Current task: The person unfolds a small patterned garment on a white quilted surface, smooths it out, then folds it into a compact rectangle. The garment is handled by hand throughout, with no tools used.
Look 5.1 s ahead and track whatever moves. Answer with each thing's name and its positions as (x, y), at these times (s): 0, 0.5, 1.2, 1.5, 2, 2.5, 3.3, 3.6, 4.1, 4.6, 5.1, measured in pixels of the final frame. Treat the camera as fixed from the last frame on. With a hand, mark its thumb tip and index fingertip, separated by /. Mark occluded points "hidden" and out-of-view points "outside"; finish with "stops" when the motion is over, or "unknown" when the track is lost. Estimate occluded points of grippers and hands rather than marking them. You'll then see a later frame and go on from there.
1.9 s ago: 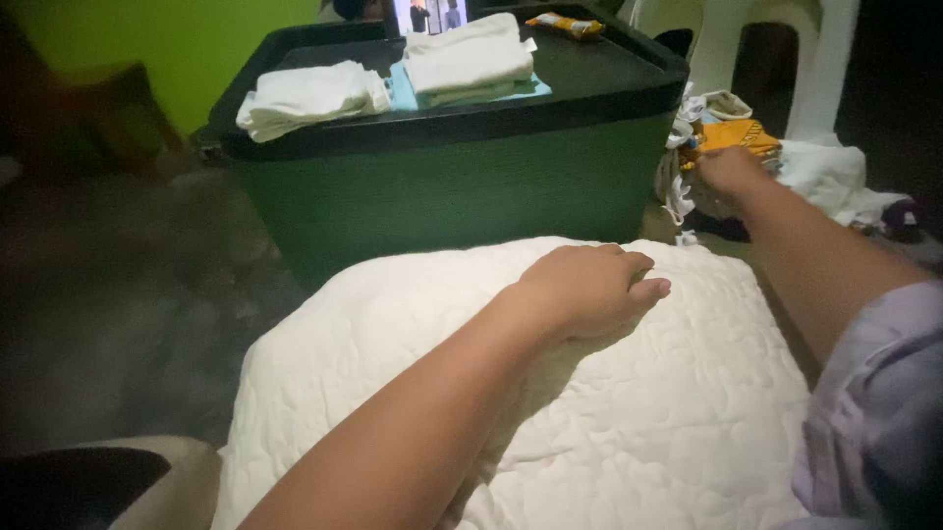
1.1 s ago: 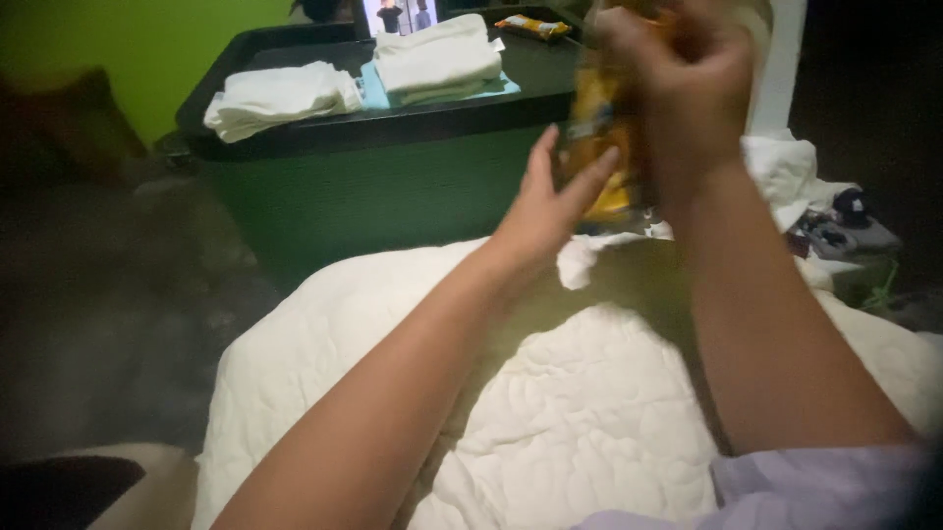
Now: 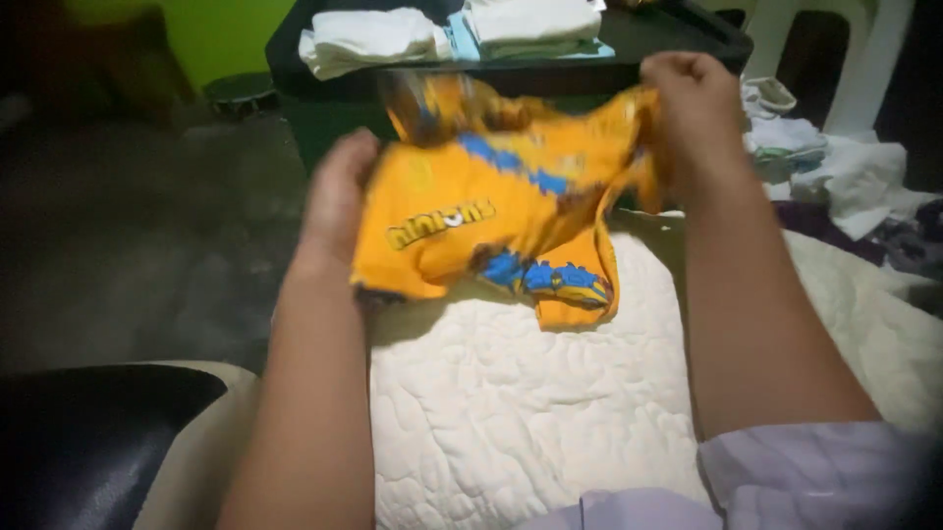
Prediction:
orange Minions print shirt: (508, 191) (520, 260) (507, 193) (496, 206) (499, 221) (526, 186) (508, 179) (564, 176) (486, 215) (525, 197) (503, 210)
left hand: (372, 140)/(366, 146) (470, 259)/(461, 237) (471, 202)/(448, 186) (452, 172)/(472, 206) (453, 180)/(451, 184) (493, 133)/(510, 146) (435, 140)/(466, 134) (486, 211)/(493, 189) (410, 171)/(428, 159) (475, 230)/(467, 188) (432, 167)/(457, 155)
right hand: (649, 62)/(651, 69) (507, 273)/(479, 248) (502, 142)/(509, 148) (516, 179)/(478, 150) (470, 183)/(470, 176) (504, 128)/(513, 140) (563, 86)/(571, 123) (661, 60)/(617, 73) (529, 255)/(515, 226) (560, 133)/(547, 118) (526, 207)/(515, 204)

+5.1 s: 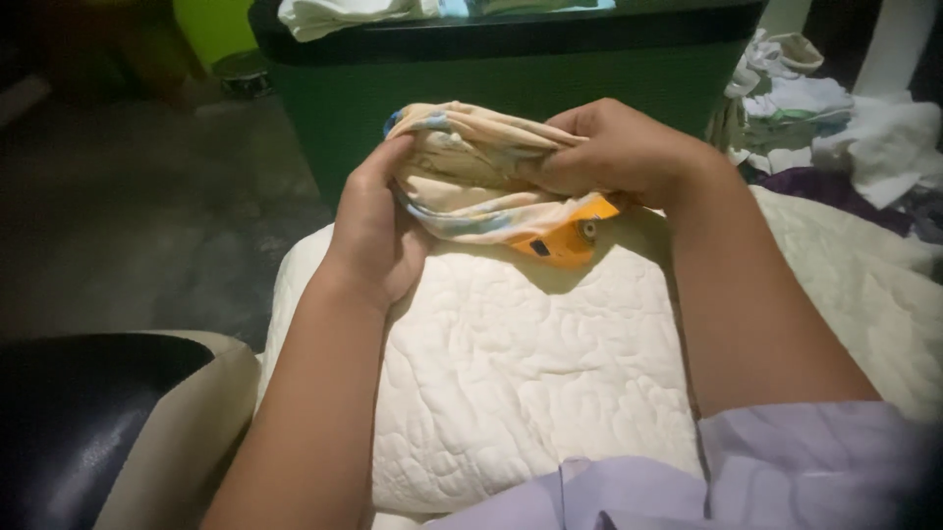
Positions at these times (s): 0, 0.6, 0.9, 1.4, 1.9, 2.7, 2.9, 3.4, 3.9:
orange Minions print shirt: (494, 180) (544, 150) (501, 175) (459, 172) (456, 164) (471, 185) (475, 179) (475, 166) (408, 185)
left hand: (417, 133)/(444, 121) (492, 194)/(501, 184) (433, 136)/(485, 121) (441, 169)/(436, 116) (391, 129)/(416, 112) (443, 154)/(456, 138) (451, 156)/(469, 142) (460, 155)/(480, 141) (302, 128)/(361, 108)
right hand: (518, 176)/(508, 174) (602, 66)/(574, 69) (549, 124)/(533, 95) (489, 100)/(491, 73) (488, 114)/(489, 104) (468, 122)/(470, 117) (495, 77)/(496, 77) (482, 98)/(478, 13) (446, 197)/(437, 178)

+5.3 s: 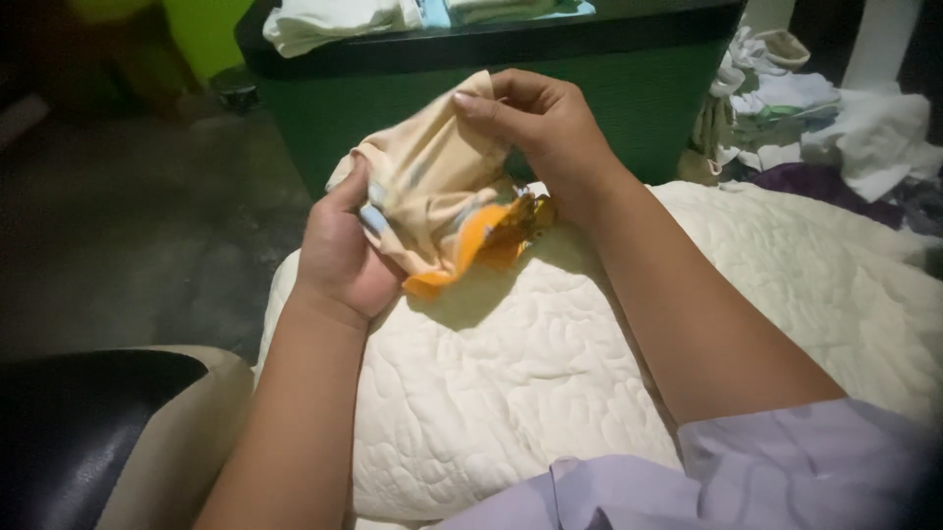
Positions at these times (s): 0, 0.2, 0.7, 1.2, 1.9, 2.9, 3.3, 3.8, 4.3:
orange Minions print shirt: (439, 188) (448, 183) (460, 158) (458, 145) (444, 173) (439, 206) (443, 192) (422, 208) (436, 215)
left hand: (367, 148)/(431, 133) (449, 164)/(432, 148) (464, 222)/(459, 205) (428, 177)/(422, 157) (417, 155)/(399, 141) (424, 177)/(417, 165) (389, 161)/(428, 149) (317, 158)/(365, 134) (400, 158)/(414, 149)
right hand: (460, 106)/(460, 106) (458, 106)/(461, 104) (514, 61)/(499, 60) (501, 79)/outside (493, 76)/(483, 74) (499, 138)/(493, 122) (489, 106)/(460, 111) (436, 195)/(438, 177) (457, 117)/(470, 136)

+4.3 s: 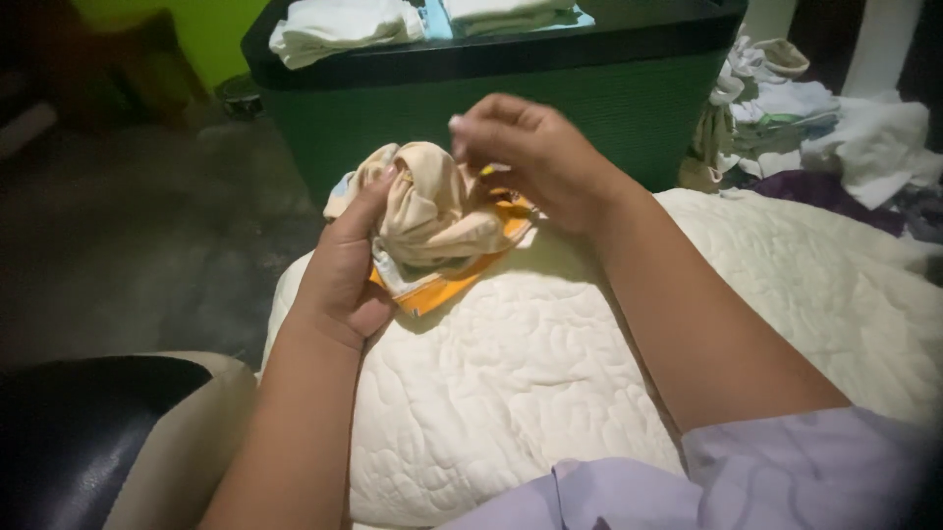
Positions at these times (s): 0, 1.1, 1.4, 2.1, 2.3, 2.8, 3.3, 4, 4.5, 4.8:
left hand: (398, 168)/(413, 159) (417, 173)/(428, 170) (426, 184)/(437, 188) (413, 185)/(427, 175) (402, 180)/(432, 168) (396, 175)/(424, 161) (383, 174)/(419, 157) (410, 182)/(432, 164) (429, 208)/(437, 181) (425, 202)/(439, 183)
right hand: (455, 127)/(468, 146) (444, 191)/(439, 165) (474, 129)/(485, 168) (427, 210)/(427, 185) (422, 219)/(411, 180) (421, 202)/(403, 153) (431, 220)/(409, 173) (453, 183)/(426, 152) (509, 67)/(432, 149) (442, 125)/(425, 200)

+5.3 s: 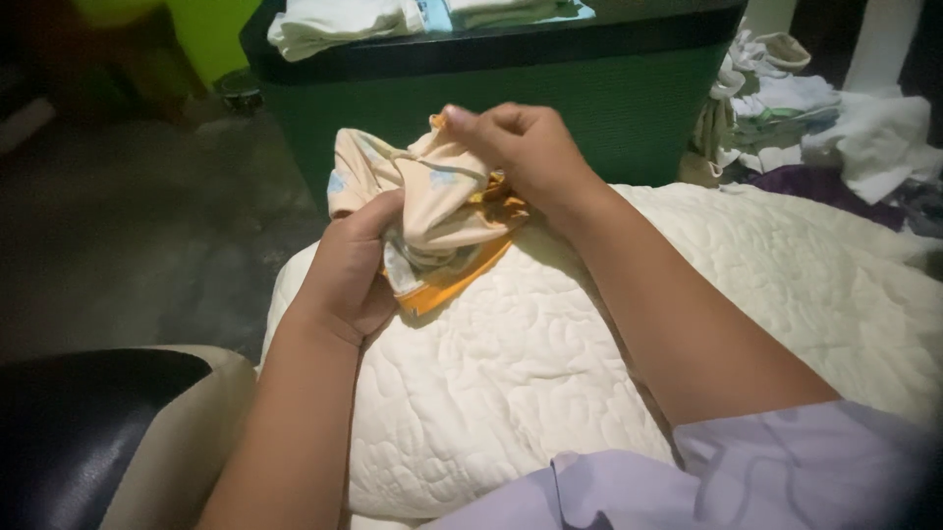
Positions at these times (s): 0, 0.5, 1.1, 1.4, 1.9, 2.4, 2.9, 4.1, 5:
orange Minions print shirt: (435, 206) (443, 190) (449, 182) (460, 167) (476, 156) (483, 159) (491, 142) (503, 164) (481, 142)
left hand: (425, 190)/(439, 176) (413, 181)/(439, 165) (415, 181)/(435, 160) (418, 178)/(441, 161) (412, 185)/(429, 172) (399, 167)/(436, 157) (416, 232)/(372, 131) (418, 190)/(381, 211) (333, 154)/(333, 123)
right hand: (429, 120)/(441, 157) (532, 45)/(555, 101) (546, 36)/(561, 92) (599, 19)/(533, 58) (611, 17)/(545, 42) (615, 22)/(599, 47) (619, 31)/(619, 10) (581, 75)/(583, 30) (659, 13)/outside

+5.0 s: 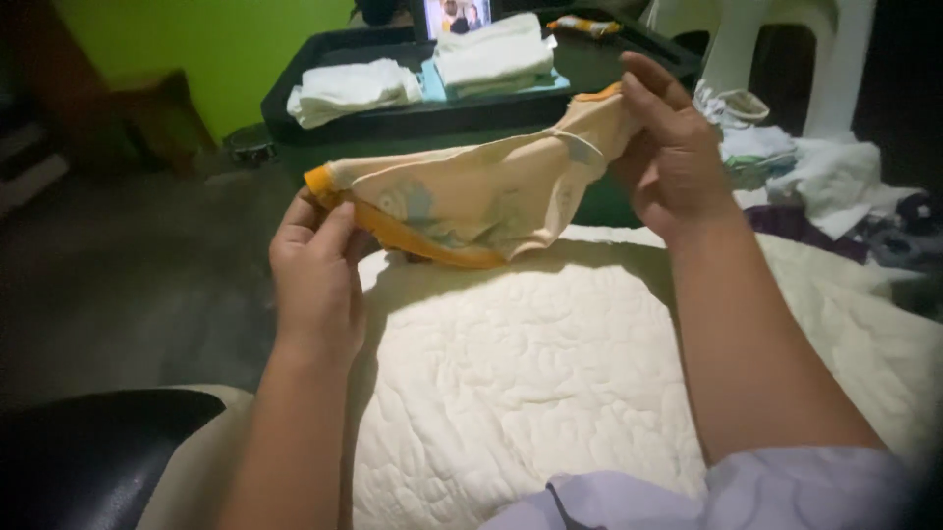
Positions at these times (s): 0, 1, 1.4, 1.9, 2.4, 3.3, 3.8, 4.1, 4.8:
orange Minions print shirt: (479, 191) (508, 286) (544, 261) (540, 304) (529, 294) (548, 202) (554, 278) (552, 279) (542, 270)
left hand: (348, 204)/(348, 177) (472, 327)/(369, 257) (437, 302)/(431, 266) (402, 235)/(398, 268) (423, 220)/(415, 226) (321, 166)/(240, 103) (453, 234)/(436, 273) (485, 240)/(459, 249) (416, 174)/(447, 191)
right hand: (629, 84)/(629, 62) (575, 279)/(604, 275) (632, 221)/(597, 233) (640, 263)/(642, 296) (566, 190)/(561, 196) (690, 86)/(682, 53) (638, 214)/(633, 213) (610, 187)/(625, 228) (567, 212)/(590, 249)

